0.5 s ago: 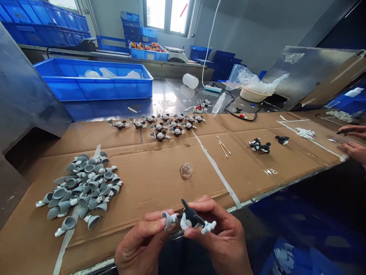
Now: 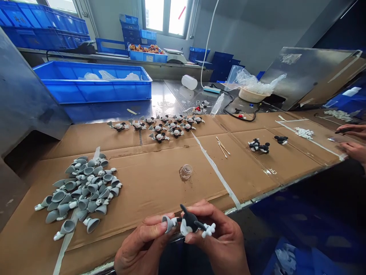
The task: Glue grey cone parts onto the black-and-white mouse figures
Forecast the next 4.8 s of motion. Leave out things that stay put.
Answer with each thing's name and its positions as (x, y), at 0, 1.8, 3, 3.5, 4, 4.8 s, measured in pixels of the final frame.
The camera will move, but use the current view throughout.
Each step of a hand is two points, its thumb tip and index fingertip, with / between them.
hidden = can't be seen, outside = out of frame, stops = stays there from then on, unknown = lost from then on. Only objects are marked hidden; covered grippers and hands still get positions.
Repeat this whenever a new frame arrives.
grey cone part with white glove: (169, 224) (169, 227) (169, 227) (169, 226) (158, 236) hidden
black-and-white mouse figure: (192, 222) (192, 228) (192, 229) (192, 227) (184, 232) hidden
left hand: (173, 232)/(169, 230) (172, 232)/(171, 233) (175, 233)/(170, 232) (177, 232)/(170, 233) (167, 267)/(142, 226) unknown
right hand: (185, 236)/(190, 214) (186, 240)/(188, 218) (185, 241)/(188, 218) (187, 239)/(187, 216) (185, 241)/(178, 219) unknown

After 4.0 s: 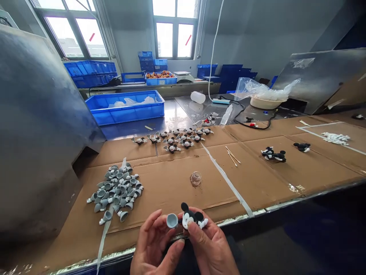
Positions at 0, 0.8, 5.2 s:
grey cone part with white glove: (172, 221) outside hidden
black-and-white mouse figure: (191, 218) outside hidden
black-and-white mouse figure: (279, 157) hidden (318, 194)
left hand: (178, 239)/(160, 214) outside unknown
right hand: (191, 221)/(187, 211) outside (319, 199)/(298, 195)

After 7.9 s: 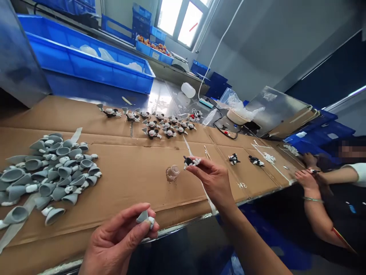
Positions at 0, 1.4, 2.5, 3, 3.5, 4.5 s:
grey cone part with white glove: hidden (144, 222) (157, 213) (160, 218) (162, 220) (163, 220)
black-and-white mouse figure: (190, 162) (177, 160) (201, 173) (196, 211) (189, 209) (185, 209)
right hand: (186, 166)/(187, 159) (172, 165)/(174, 159) (203, 172)/(200, 170) (188, 218)/(193, 204) (180, 217)/(186, 202) (176, 216)/(183, 203)

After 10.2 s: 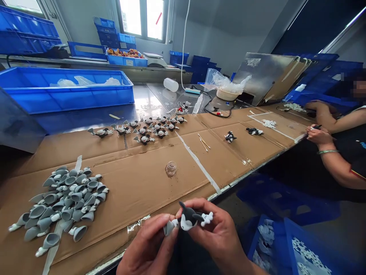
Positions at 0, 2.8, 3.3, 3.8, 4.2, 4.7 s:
grey cone part with white glove: (170, 226) hidden hidden outside hidden hidden
black-and-white mouse figure: (191, 218) (173, 236) (171, 231) (156, 267) outside hidden
right hand: (184, 223)/(182, 210) (170, 265)/(171, 239) (170, 259)/(177, 238) outside/(164, 270) outside outside

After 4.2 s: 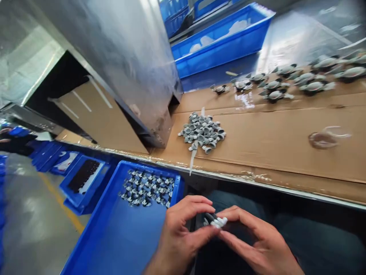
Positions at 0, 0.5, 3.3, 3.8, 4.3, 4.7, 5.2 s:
black-and-white mouse figure: (214, 222) (148, 213) hidden hidden hidden hidden hidden
grey cone part with white glove: hidden hidden hidden hidden (247, 152) (265, 153) (264, 153)
left hand: (218, 223)/(217, 211) (152, 211)/(151, 209) unknown
right hand: (218, 231)/(219, 226) (218, 222)/(217, 223) unknown

